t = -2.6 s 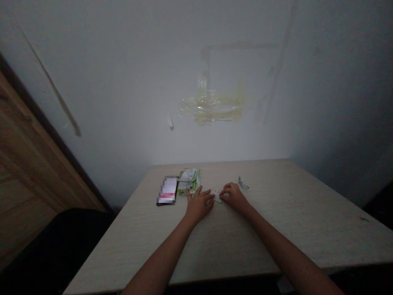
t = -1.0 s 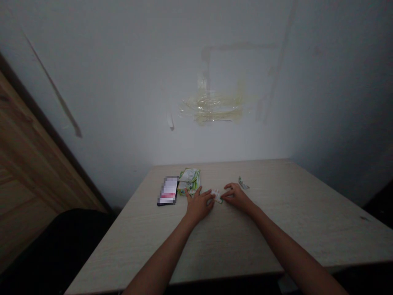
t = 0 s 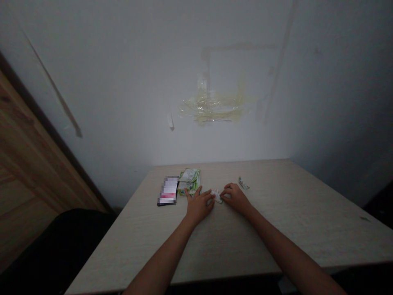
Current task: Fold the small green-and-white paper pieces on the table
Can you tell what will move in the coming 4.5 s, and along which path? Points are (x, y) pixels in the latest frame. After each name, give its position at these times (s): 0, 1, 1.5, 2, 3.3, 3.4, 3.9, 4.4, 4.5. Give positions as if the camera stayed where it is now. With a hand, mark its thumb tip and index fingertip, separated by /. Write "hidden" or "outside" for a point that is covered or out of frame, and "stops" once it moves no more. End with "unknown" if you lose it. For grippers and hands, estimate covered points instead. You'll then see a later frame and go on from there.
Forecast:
right hand: (223, 196)/(221, 196) (225, 198)/(221, 195) (225, 198)/(221, 198) (224, 199)/(220, 193) (220, 204)/(218, 201) (221, 202)/(218, 201) stops

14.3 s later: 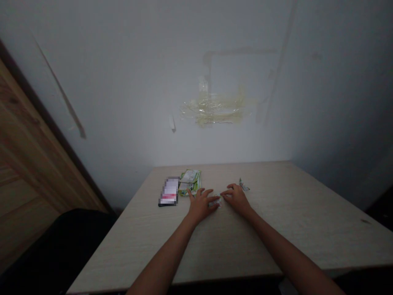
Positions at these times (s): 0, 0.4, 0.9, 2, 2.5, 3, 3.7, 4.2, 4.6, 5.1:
small green-and-white paper piece: (218, 200) (218, 200) (219, 199) (219, 200) (218, 199) (217, 199) (215, 193) (216, 193) (218, 196) (217, 197)
left hand: (219, 206)/(220, 198) (219, 206)/(220, 198) (219, 206)/(220, 198) (219, 206)/(220, 198) (218, 206)/(220, 198) (217, 204)/(219, 198) (213, 200)/(214, 196) (216, 202)/(216, 196) stops

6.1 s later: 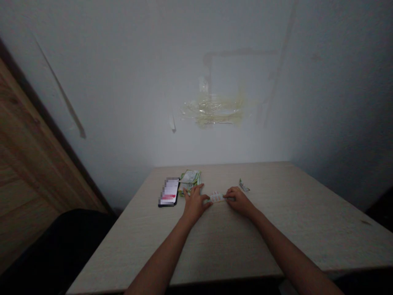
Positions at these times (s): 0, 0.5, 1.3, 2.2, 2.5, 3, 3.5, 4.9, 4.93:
left hand: (211, 204)/(210, 200) (210, 205)/(210, 202) (210, 202)/(210, 202) (209, 199)/(209, 201) (209, 199)/(208, 200) (210, 198)/(208, 199) (211, 196)/(209, 198) (218, 205)/(219, 201) (218, 205)/(219, 201)
right hand: (229, 201)/(223, 198) (228, 200)/(223, 199) (225, 199)/(223, 199) (224, 200)/(223, 199) (224, 197)/(225, 198) stops

